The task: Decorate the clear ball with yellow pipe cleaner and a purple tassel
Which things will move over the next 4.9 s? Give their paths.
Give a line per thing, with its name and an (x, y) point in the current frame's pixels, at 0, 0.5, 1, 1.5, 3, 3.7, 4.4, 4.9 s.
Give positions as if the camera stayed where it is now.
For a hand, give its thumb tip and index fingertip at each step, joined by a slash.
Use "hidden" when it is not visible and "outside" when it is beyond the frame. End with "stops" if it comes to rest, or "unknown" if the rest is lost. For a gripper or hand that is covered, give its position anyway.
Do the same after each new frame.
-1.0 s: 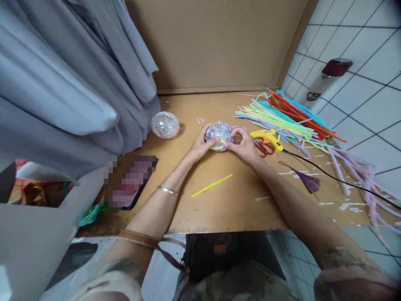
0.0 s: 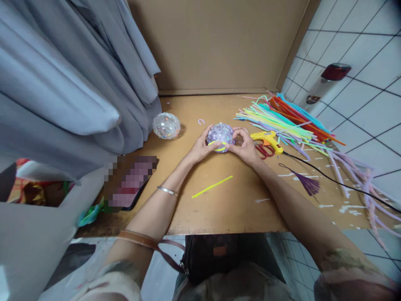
yellow pipe cleaner loop: (219, 145) (221, 145) (221, 144) (224, 140) (225, 139) (224, 141) (221, 143) (220, 146)
left hand: (222, 144)/(215, 125) (222, 143)/(216, 127) (210, 131)/(210, 136) (218, 140)/(212, 139) (218, 140)/(213, 141) (218, 143)/(213, 145) (213, 146)/(212, 130) (212, 149)/(213, 130)
right hand: (223, 146)/(233, 140) (224, 144)/(232, 131) (227, 144)/(235, 130) (229, 142)/(238, 130) (230, 141)/(239, 129) (230, 142)/(238, 130) (226, 144)/(235, 132) (226, 148)/(234, 131)

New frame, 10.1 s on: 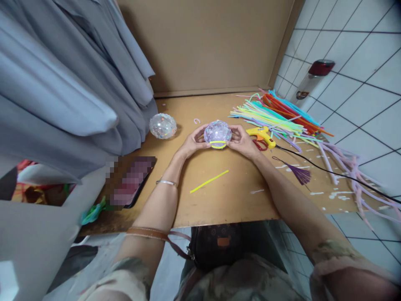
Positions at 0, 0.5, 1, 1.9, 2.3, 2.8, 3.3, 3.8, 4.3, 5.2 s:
clear faceted ball with purple trim: (217, 134) (218, 134) (216, 135) (216, 136) (216, 135) (216, 135) (216, 135) (216, 135) (214, 131) (225, 129)
yellow pipe cleaner loop: (218, 145) (219, 145) (218, 145) (218, 146) (217, 146) (217, 146) (218, 144) (219, 141) (216, 133) (228, 131)
left hand: (213, 147)/(211, 125) (214, 147)/(212, 126) (212, 148)/(210, 125) (211, 150)/(209, 127) (211, 150)/(209, 127) (212, 149)/(210, 126) (212, 148)/(211, 126) (213, 144)/(210, 127) (210, 136)/(206, 125) (224, 140)/(215, 129)
right hand: (223, 145)/(227, 130) (224, 145)/(229, 129) (226, 146)/(225, 130) (223, 146)/(225, 131) (224, 146)/(225, 131) (223, 146)/(226, 131) (224, 145)/(225, 131) (227, 138)/(225, 129) (226, 136)/(227, 124) (222, 134)/(236, 114)

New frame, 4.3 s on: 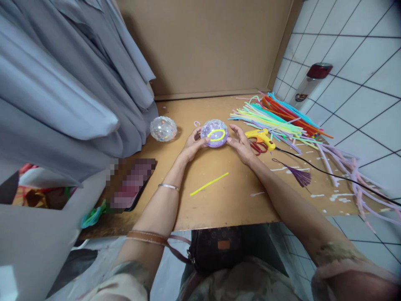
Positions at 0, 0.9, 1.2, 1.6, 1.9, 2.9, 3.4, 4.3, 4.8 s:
clear faceted ball with purple trim: (214, 134) (225, 131) (227, 130) (220, 141) (218, 146) (212, 141) stops
yellow pipe cleaner loop: (216, 135) (227, 133) (229, 133) (222, 145) (219, 150) (213, 137) stops
left hand: (210, 139)/(206, 128) (224, 142)/(214, 131) (225, 146)/(216, 130) (212, 135)/(208, 121) (220, 142)/(218, 131) (211, 130)/(207, 129) (209, 129)/(205, 129) (205, 124)/(206, 129) (207, 129)/(209, 129)
right hand: (226, 138)/(227, 127) (222, 137)/(236, 117) (223, 136)/(235, 115) (218, 151)/(220, 126) (216, 155)/(216, 130) (215, 148)/(214, 134) (217, 147)/(213, 143) stops

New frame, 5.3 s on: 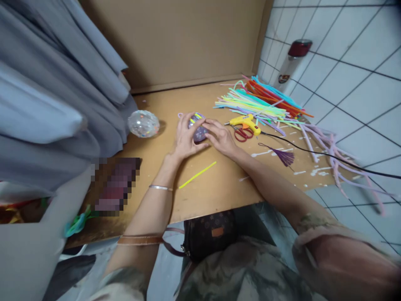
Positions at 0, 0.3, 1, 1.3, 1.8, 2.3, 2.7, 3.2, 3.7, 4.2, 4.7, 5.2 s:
clear faceted ball with purple trim: (197, 129) (196, 127) (196, 128) (197, 127) (197, 128) (200, 129) (201, 129) (199, 128) (205, 132) (211, 131) (208, 124) (206, 127)
yellow pipe cleaner loop: (195, 119) (194, 118) (193, 117) (193, 117) (193, 118) (196, 119) (202, 123) (195, 121) (205, 133) (212, 134) (211, 126) (212, 131)
left hand: (211, 145)/(205, 121) (210, 145)/(203, 119) (209, 139)/(202, 118) (207, 139)/(202, 117) (207, 137)/(202, 118) (209, 139)/(204, 118) (213, 143)/(204, 116) (203, 127)/(193, 114) (208, 144)/(204, 115) (213, 143)/(205, 115) (209, 129)/(199, 112) (213, 140)/(203, 114)
right hand: (205, 133)/(197, 125) (203, 135)/(195, 124) (201, 139)/(195, 123) (200, 139)/(196, 123) (204, 134)/(198, 124) (208, 130)/(201, 123) (211, 130)/(204, 129) (210, 134)/(201, 134) (213, 120)/(215, 111) (210, 127)/(212, 116) (210, 123)/(216, 114) (205, 131)/(214, 120)

